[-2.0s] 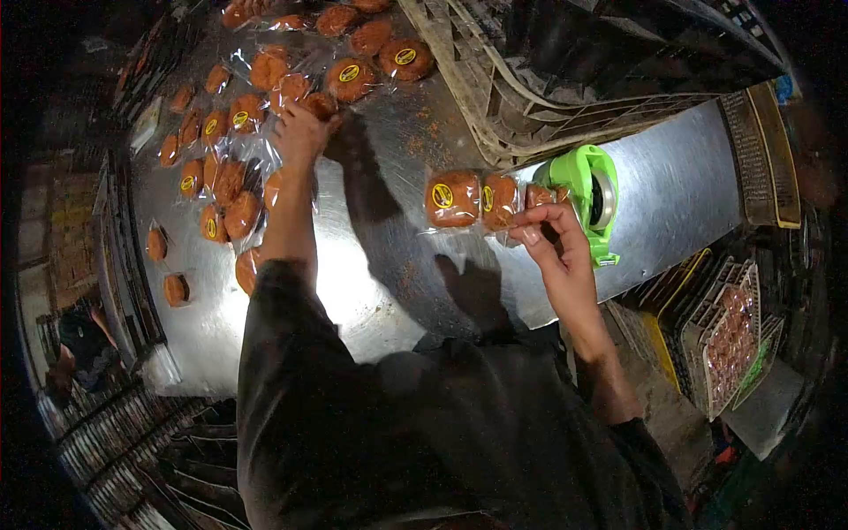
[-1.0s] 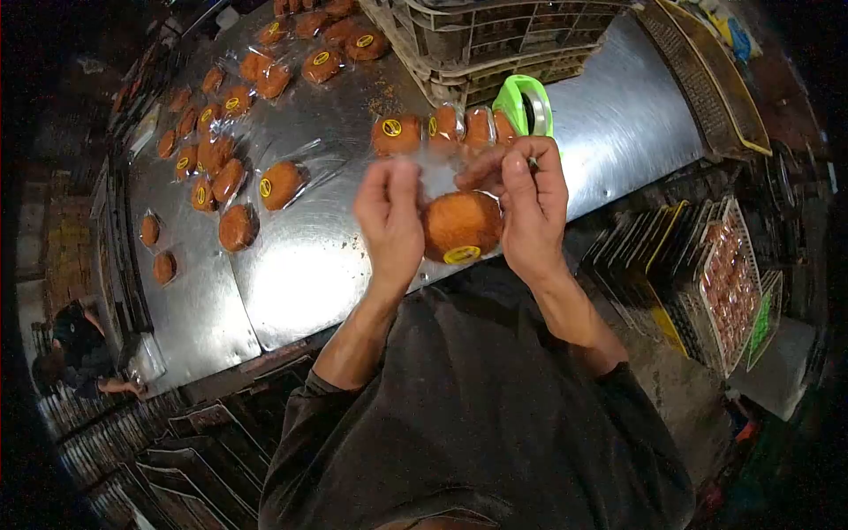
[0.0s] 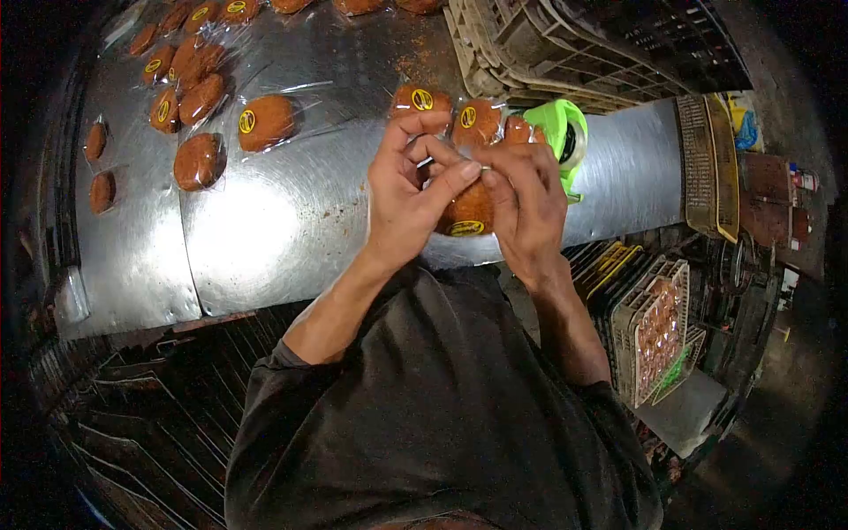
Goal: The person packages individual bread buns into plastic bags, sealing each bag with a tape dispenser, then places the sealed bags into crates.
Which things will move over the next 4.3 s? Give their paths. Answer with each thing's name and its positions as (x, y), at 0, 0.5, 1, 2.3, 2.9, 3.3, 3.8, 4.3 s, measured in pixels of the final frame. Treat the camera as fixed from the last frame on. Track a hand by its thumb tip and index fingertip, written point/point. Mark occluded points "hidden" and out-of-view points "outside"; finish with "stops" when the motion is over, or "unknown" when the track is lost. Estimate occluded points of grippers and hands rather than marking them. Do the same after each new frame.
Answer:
bagged bun with yellow label: (465, 208) (509, 183) (496, 211) (416, 104) stops
bagged bun with yellow label: (266, 122) (266, 122) (266, 122) (257, 123) (512, 231) (517, 272) (496, 232) (444, 177)
left hand: (473, 171)/(448, 117) (510, 141)/(481, 143) (502, 174)/(480, 173) (310, 142)/(300, 76) (505, 183)/(504, 161) (514, 195)/(517, 202) (492, 191)/(489, 174) (431, 131)/(412, 92)
right hand: (487, 174)/(488, 156) (577, 172)/(584, 170) (560, 212)/(551, 219) (485, 158)/(490, 96) (565, 222)/(560, 199) (614, 247)/(601, 237) (560, 211)/(583, 193) (445, 146)/(447, 125)

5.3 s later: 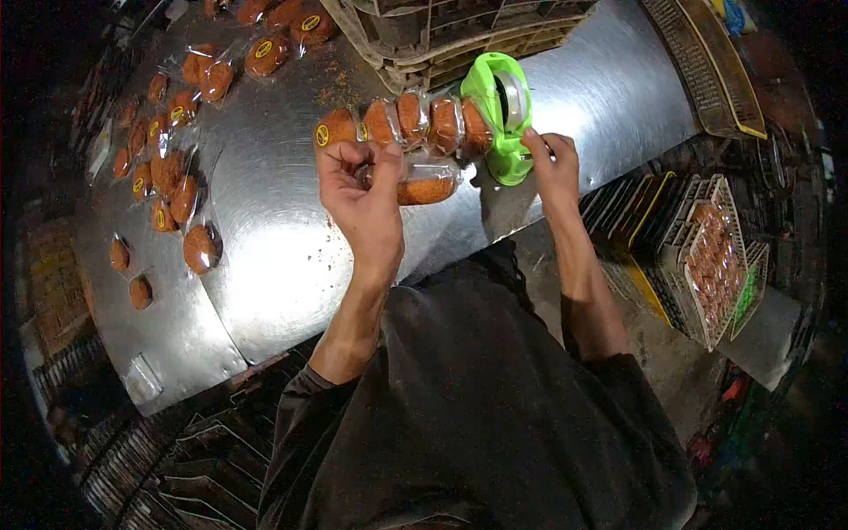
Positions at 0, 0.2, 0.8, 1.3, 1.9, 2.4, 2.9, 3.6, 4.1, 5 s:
bagged bun with yellow label: (424, 184) (425, 194) (404, 232) (311, 151) (295, 139) stops
bagged bun with yellow label: (266, 56) (266, 56) (266, 56) (266, 56) (354, 141) (411, 220) (408, 223) (381, 180) (417, 184) (318, 187)
bagged bun with yellow label: (413, 117) (413, 117) (413, 117) (385, 119) (397, 117) (408, 115) stops
left hand: (392, 145)/(362, 157) (393, 159)/(364, 171) (330, 189)/(308, 190) (289, 121)/(279, 119) (269, 119)/(256, 115) (315, 202)/(335, 201) (336, 229)/(350, 217) (326, 185)/(312, 198) (367, 153)/(343, 164) (259, 211)/(269, 185)
right hand: (525, 134)/(530, 141) (533, 151)/(539, 159) (370, 205)/(373, 184) (343, 126)/(351, 113) (305, 140)/(327, 90) (426, 166)/(424, 164) (383, 267)/(384, 218) (340, 178)/(346, 169) (526, 128)/(530, 144) (315, 201)/(323, 171)

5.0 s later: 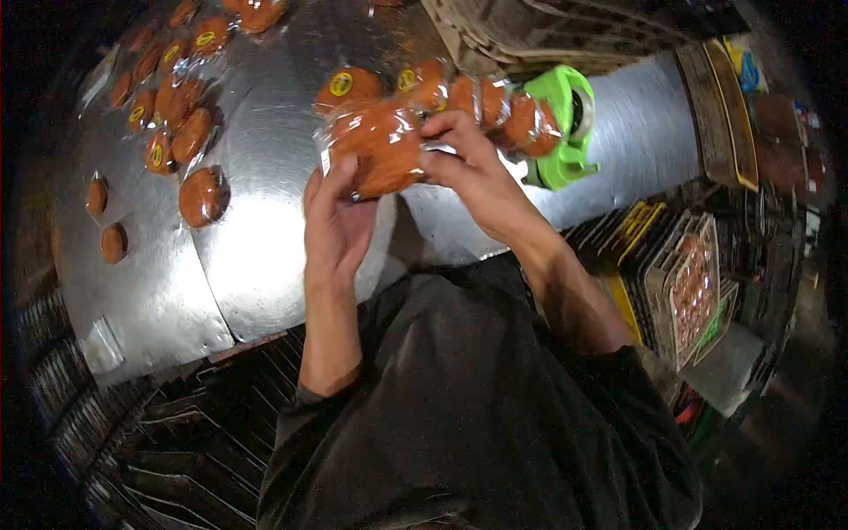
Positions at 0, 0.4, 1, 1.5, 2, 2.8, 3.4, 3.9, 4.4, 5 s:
bagged bun with yellow label: (423, 85) (423, 85) (473, 127) (420, 153) hidden outside hidden hidden hidden hidden
bagged bun with yellow label: (348, 91) (362, 76) (435, 118) (381, 151) hidden outside hidden hidden hidden hidden
bagged bun with yellow label: (375, 148) (331, 66) (412, 113) (363, 153) hidden outside hidden hidden hidden hidden
bagged bun with yellow label: (114, 242) (114, 242) (114, 242) (114, 242) (114, 242) (114, 242) (114, 242) (114, 242) (136, 215) (209, 160)
bagged bun: (97, 195) (97, 195) (97, 195) (97, 195) (97, 195) (97, 195) (97, 195) (97, 195) (131, 145) (259, 63)
left hand: (343, 152)/(348, 128) (331, 79)/(310, 52) (421, 150)/(397, 56) (386, 181)/(356, 129) unknown
right hand: (417, 158)/(423, 129) (369, 97)/(359, 56) (484, 141)/(461, 69) (411, 144)/(394, 123) unknown

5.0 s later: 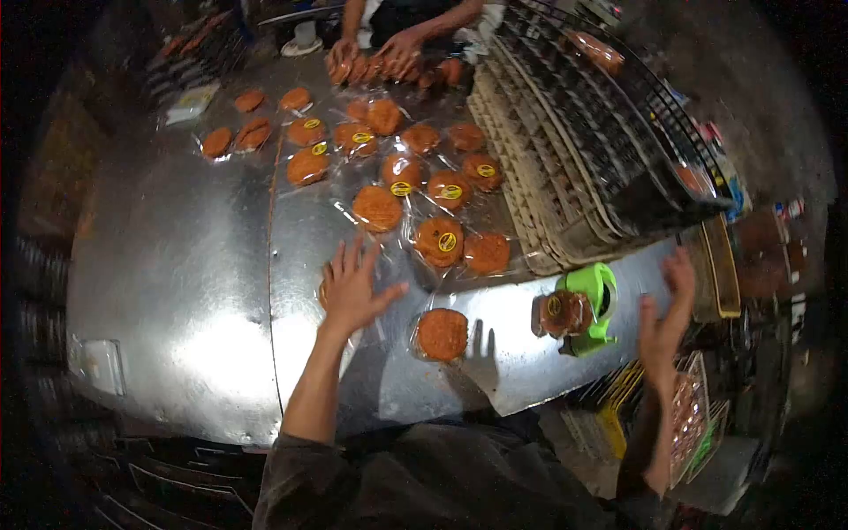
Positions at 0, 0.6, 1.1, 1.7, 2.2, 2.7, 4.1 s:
bagged bun with yellow label: (337, 288) (418, 340) (648, 333) (616, 365) (532, 384) (567, 360) (552, 361)
left hand: (396, 286)/(370, 249) (423, 327)/(417, 314) (655, 302)/(644, 288) (643, 361)/(633, 346) (556, 378)/(550, 370) (584, 359)/(584, 350) (577, 341)/(568, 332)
right hand: (651, 289)/(674, 258) (567, 383)/(588, 335) (672, 314)/(665, 306) (665, 331)/(655, 331) (550, 383)/(550, 360) (591, 354)/(599, 350) (577, 351)/(566, 337)

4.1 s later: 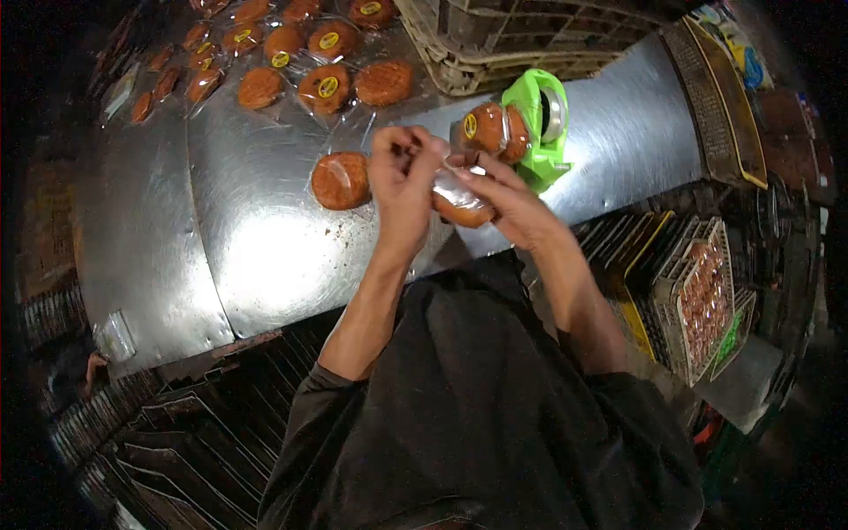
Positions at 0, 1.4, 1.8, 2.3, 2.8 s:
bagged bun with yellow label: (462, 195) (451, 122) stops
bagged bun with yellow label: (341, 180) (464, 234) (439, 232) (446, 191) (458, 150)
left hand: (439, 147)/(422, 137) (416, 178)/(429, 191) (385, 192)/(389, 187) (409, 162)/(381, 129) (442, 108)/(424, 120)
right hand: (463, 169)/(460, 155) (544, 199)/(536, 197) (445, 202)/(455, 168) (428, 177)/(425, 151) (468, 106)/(474, 101)

